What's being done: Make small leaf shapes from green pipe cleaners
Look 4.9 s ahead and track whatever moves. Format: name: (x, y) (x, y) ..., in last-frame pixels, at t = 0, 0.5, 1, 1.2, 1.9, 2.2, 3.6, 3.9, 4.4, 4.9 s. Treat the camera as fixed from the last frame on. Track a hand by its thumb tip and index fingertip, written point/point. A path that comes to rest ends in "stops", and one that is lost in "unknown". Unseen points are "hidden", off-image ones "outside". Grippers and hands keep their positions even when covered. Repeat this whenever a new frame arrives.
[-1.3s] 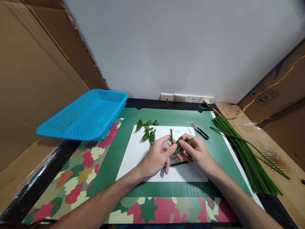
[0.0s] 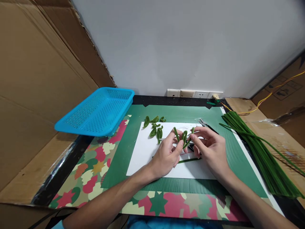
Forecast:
green pipe cleaner leaf: (184, 139) (183, 139) (184, 141) (184, 141) (182, 137) (184, 136) (185, 138) (187, 142) (189, 144) (182, 139)
left hand: (186, 140)/(184, 140) (186, 137)/(182, 140) (186, 138)/(183, 142) (188, 140)/(184, 144) (185, 134)/(182, 139) (185, 135)/(184, 136) (188, 137)/(184, 138) (191, 141)/(191, 145) (195, 147)/(195, 149) (189, 138)/(185, 141)
right hand: (191, 135)/(192, 132) (189, 139)/(184, 137) (187, 138)/(185, 137) (187, 137)/(187, 134) (188, 137)/(185, 132) (189, 136)/(188, 133) (192, 135)/(188, 137) (191, 134)/(184, 128) (192, 137)/(190, 138) (190, 140)/(188, 139)

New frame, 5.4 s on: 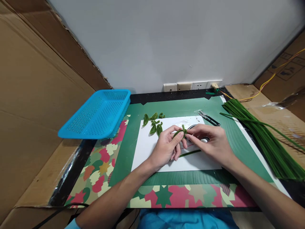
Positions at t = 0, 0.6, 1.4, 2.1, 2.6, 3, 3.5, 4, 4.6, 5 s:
green pipe cleaner leaf: (179, 134) (177, 134) (176, 135) (176, 136) (177, 138) (175, 136) (175, 135) (177, 139) (175, 140) (175, 142)
left hand: (185, 131)/(184, 135) (184, 131)/(182, 136) (186, 134)/(182, 137) (186, 133)/(183, 136) (187, 137)/(185, 139) (185, 134)/(181, 137) (186, 133)/(181, 136) (187, 138)/(184, 140) (187, 142)/(182, 145) (188, 142)/(182, 146)
right hand: (187, 135)/(186, 135) (190, 138)/(186, 140) (190, 136)/(189, 138) (189, 137)/(189, 139) (189, 138)/(189, 141) (189, 137)/(188, 138) (192, 136)/(188, 138) (194, 137)/(183, 131) (195, 145)/(184, 141) (191, 145)/(186, 142)

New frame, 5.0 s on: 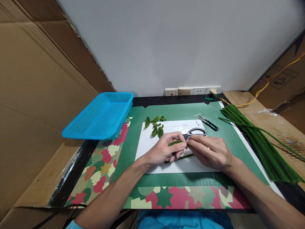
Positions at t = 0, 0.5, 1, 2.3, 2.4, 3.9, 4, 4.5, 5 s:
green pipe cleaner leaf: (177, 143) (176, 144) (177, 145) (176, 150) (176, 150) (177, 140) (176, 141) (179, 143) (182, 142)
left hand: (189, 144)/(183, 148) (188, 146)/(182, 148) (188, 147)/(182, 149) (189, 155)/(183, 156) (190, 154)/(183, 156) (188, 139)/(183, 142) (188, 140)/(183, 143) (192, 143)/(187, 146) (185, 147)/(189, 150)
right hand: (192, 146)/(187, 144) (191, 147)/(189, 142) (190, 149)/(186, 148) (190, 156)/(184, 157) (191, 155)/(184, 157) (189, 145)/(186, 133) (190, 145)/(185, 138) (192, 144)/(189, 145) (187, 139)/(192, 148)

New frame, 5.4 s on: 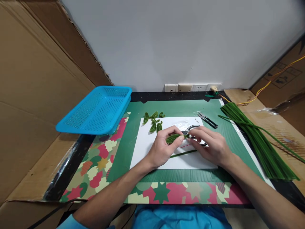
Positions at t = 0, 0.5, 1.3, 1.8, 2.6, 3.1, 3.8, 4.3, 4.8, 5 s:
green pipe cleaner leaf: (175, 137) (176, 139) (185, 140) (177, 140) (182, 138) (176, 141) (176, 140) (177, 139) (182, 136) (183, 135)
left hand: (185, 137)/(184, 140) (186, 137)/(184, 140) (186, 144)/(189, 147) (187, 138)/(186, 142) (183, 142)/(186, 146) (188, 142)/(183, 146) (181, 143)/(183, 150) (187, 138)/(185, 142) (187, 137)/(187, 145) (187, 137)/(188, 146)
right hand: (190, 139)/(187, 136) (192, 138)/(188, 138) (191, 138)/(196, 144) (192, 140)/(189, 143) (187, 137)/(191, 145) (191, 144)/(189, 147) (186, 135)/(191, 146) (187, 140)/(188, 144) (191, 137)/(191, 140) (191, 133)/(192, 139)

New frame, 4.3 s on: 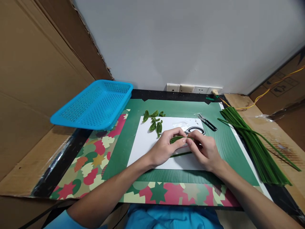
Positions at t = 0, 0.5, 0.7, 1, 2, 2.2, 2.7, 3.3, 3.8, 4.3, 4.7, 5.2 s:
green pipe cleaner leaf: (178, 139) (183, 137) (184, 136) (184, 136) (193, 137) (192, 137) (192, 138) (191, 138) (195, 130) (207, 121) (222, 113) (196, 129)
left hand: (189, 138)/(186, 142) (189, 138)/(188, 146) (188, 138)/(188, 147) (189, 138)/(187, 148) (192, 139)/(186, 147) (191, 142)/(184, 148) (192, 146)/(182, 150) (191, 145)/(181, 150) (181, 127)/(183, 138) (173, 120)/(178, 129) (138, 106)/(149, 106) (173, 120)/(174, 127)
right hand: (188, 141)/(189, 145) (192, 138)/(192, 141) (192, 134)/(193, 140) (191, 135)/(193, 141) (194, 131)/(201, 148) (191, 132)/(202, 149) (189, 137)/(202, 148) (192, 135)/(200, 150) (199, 129)/(200, 144) (210, 121)/(211, 133) (223, 115)/(226, 122) (195, 131)/(191, 127)

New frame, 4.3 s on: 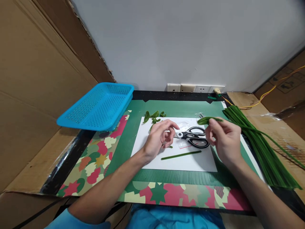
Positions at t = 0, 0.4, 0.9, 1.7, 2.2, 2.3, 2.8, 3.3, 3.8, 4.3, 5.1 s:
green pipe cleaner leaf: (206, 121) (223, 112) (196, 129) (194, 142) (192, 143) (191, 142) (190, 142) (186, 132) stops
left hand: (171, 121)/(177, 129) (138, 107)/(148, 107) (171, 120)/(173, 127) (194, 149)/(189, 149) (195, 152)/(190, 149) (194, 152)/(190, 148) (194, 152)/(190, 145) (189, 138)/(183, 137) (188, 136)/(183, 137) (190, 139)/(181, 139) (186, 134)/(182, 136)
right hand: (209, 121)/(211, 133) (223, 114)/(227, 121) (195, 131)/(191, 127) (196, 135)/(189, 133) (198, 135)/(188, 131) (199, 136)/(192, 133) (194, 136)/(190, 138) (190, 137)/(188, 136) (187, 139)/(189, 140) (187, 139)/(186, 138) (188, 136)/(187, 138)

